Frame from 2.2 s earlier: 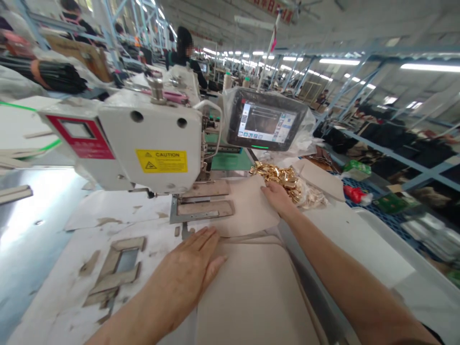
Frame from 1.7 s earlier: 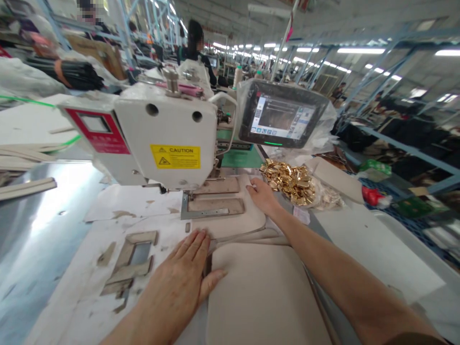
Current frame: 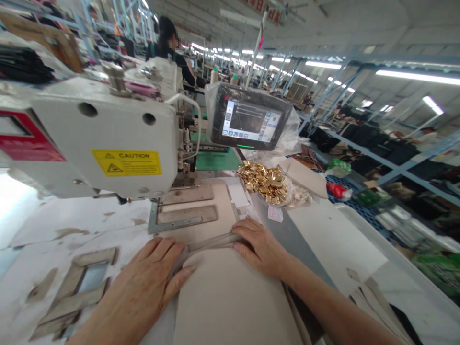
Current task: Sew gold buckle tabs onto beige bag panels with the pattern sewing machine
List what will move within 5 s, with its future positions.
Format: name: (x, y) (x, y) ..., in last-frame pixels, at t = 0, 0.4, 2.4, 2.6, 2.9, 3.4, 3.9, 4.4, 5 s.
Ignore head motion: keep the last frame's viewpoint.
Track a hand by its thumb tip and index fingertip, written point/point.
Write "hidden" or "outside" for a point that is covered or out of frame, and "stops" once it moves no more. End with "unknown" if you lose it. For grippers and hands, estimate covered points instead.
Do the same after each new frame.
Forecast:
gold buckle: hidden hidden hidden (237, 189) (223, 197) (219, 207) (202, 208) (201, 211) (212, 201)
beige fabric strip: hidden hidden outside outside outside (67, 241) (142, 246) (161, 238) (188, 204)
left hand: (190, 267)/(189, 257) (177, 267)/(182, 257) outside unknown
right hand: (236, 247)/(230, 239) (252, 195)/(246, 189) (239, 180)/(241, 179) (232, 182)/(237, 181) (225, 196)/(224, 190) (217, 202)/(220, 201) (207, 213)/(200, 210) (206, 219)/(195, 211) (207, 201)/(218, 204)

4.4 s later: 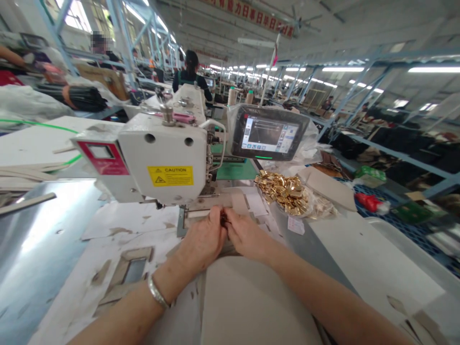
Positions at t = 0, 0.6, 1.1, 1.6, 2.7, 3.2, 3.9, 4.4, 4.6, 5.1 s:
gold buckle: (224, 218) (232, 209) (227, 206) (228, 207) (234, 208) (235, 207) (237, 209) (234, 210) (235, 210) (240, 206)
beige fabric strip: (188, 241) (210, 211) stops
left hand: (219, 224)/(221, 216) (225, 230)/(221, 209) (221, 234)/(211, 211) (218, 233)/(211, 214) (220, 230)/(223, 214) (222, 229)/(223, 214) (221, 229)/(223, 214) (225, 228)/(230, 214) (231, 230)/(232, 213) (203, 233)/(198, 220)
right hand: (228, 226)/(218, 218) (228, 209)/(237, 212) (223, 208)/(233, 209) (225, 207)/(232, 209) (232, 209)/(237, 212) (233, 209)/(238, 212) (234, 207)/(237, 205) (233, 211)/(237, 212) stops

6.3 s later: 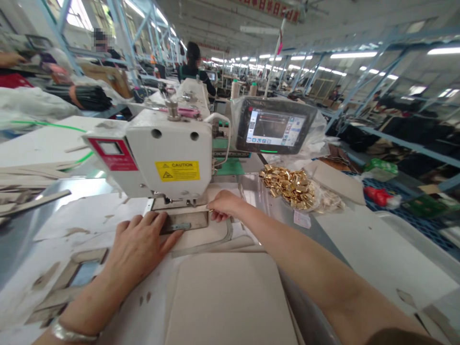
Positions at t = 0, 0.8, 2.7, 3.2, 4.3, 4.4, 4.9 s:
beige bag panel: (195, 220) (205, 216) outside outside hidden hidden hidden
beige bag panel: (230, 303) (230, 303) (273, 313) (272, 294) (223, 214) stops
gold buckle: (210, 208) (222, 202) hidden hidden hidden hidden hidden
beige fabric strip: (183, 210) (196, 204) hidden hidden hidden hidden hidden
left hand: (179, 230)/(167, 221) (184, 225)/(179, 211) (239, 261)/(243, 264) (236, 240)/(230, 244) (231, 277)/(217, 246) (231, 276)/(216, 246) (230, 270)/(222, 251)
right hand: (208, 211)/(209, 213) (222, 204)/(223, 205) (419, 281)/(426, 265) (300, 275)/(284, 263) (245, 201)/(240, 199) (245, 201)/(240, 199) (260, 246)/(252, 229)

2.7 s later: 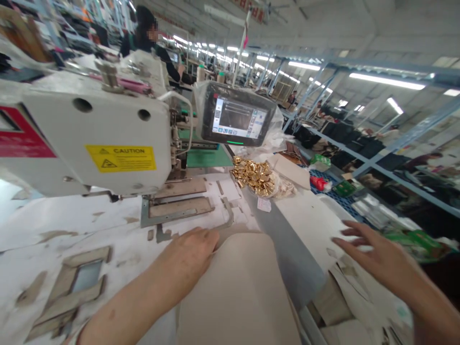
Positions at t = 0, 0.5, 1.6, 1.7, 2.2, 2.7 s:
beige bag panel: (237, 292) (235, 274) (188, 207) stops
left hand: (206, 252)/(210, 255) (202, 233)/(195, 238) (197, 270)/(182, 243) (197, 269)/(181, 243) (197, 264)/(188, 247) (196, 265)/(192, 237)
right hand: (339, 240)/(343, 228) (261, 254)/(249, 246) (212, 193)/(208, 192) (213, 193)/(208, 192) (227, 234)/(219, 220) (224, 239)/(215, 223)

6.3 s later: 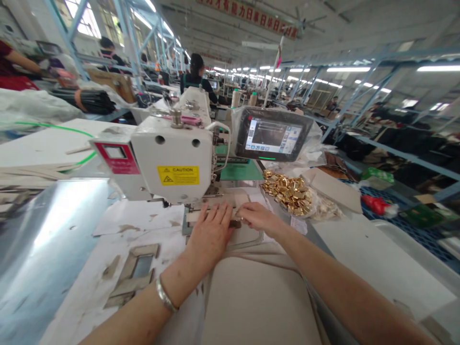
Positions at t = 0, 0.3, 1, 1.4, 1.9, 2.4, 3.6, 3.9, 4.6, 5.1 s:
beige bag panel: (226, 221) (226, 221) (226, 221) (226, 221) (226, 221) (226, 221) (226, 221) (217, 222) (181, 225) (200, 219)
gold buckle: (239, 217) (236, 209) (237, 209) (241, 205) (238, 208) (238, 208) (240, 207) (229, 210) (198, 210) (216, 207)
beige fabric strip: (212, 215) (213, 212) (216, 211) (216, 210) (215, 211) (215, 211) (217, 211) (205, 211) (171, 214) (192, 208)
left hand: (229, 226)/(230, 208) (229, 229)/(225, 208) (225, 227)/(225, 211) (225, 227)/(224, 211) (225, 228)/(224, 210) (226, 228)/(225, 211) (210, 231)/(201, 224) (198, 231)/(186, 227) (163, 232)/(145, 231) (181, 230)/(171, 221)
right hand: (237, 214)/(238, 220) (231, 210)/(241, 213) (233, 211)/(241, 213) (235, 210)/(241, 211) (236, 207)/(241, 205) (236, 210)/(240, 207) (239, 211)/(241, 213) (230, 214)/(230, 216) (198, 215)/(199, 217) (217, 209)/(218, 212)

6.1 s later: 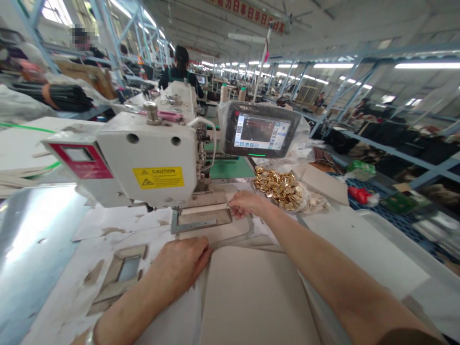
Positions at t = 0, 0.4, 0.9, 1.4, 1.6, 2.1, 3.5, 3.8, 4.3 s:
beige bag panel: (213, 218) (234, 212) (292, 211) outside outside hidden hidden hidden hidden
beige bag panel: (254, 300) (254, 300) (254, 300) (263, 317) (258, 305) (263, 279) (215, 220) stops
gold buckle: (230, 204) (253, 190) (304, 202) hidden hidden hidden hidden hidden hidden
beige fabric strip: (205, 208) (228, 204) (270, 209) hidden hidden hidden hidden hidden hidden
left hand: (207, 250)/(202, 259) (206, 255)/(200, 264) (226, 267)/(227, 259) (224, 275)/(228, 280) (217, 256)/(222, 257) (214, 249)/(220, 235) (225, 283)/(210, 245) (226, 290)/(203, 252) (226, 288)/(203, 257)
right hand: (228, 209)/(232, 209) (248, 195)/(251, 196) (303, 206)/(309, 206) (352, 254)/(337, 230) (282, 270)/(268, 248) (274, 227)/(268, 223) (238, 192)/(236, 187) (238, 192)/(236, 187) (235, 201)/(233, 188)

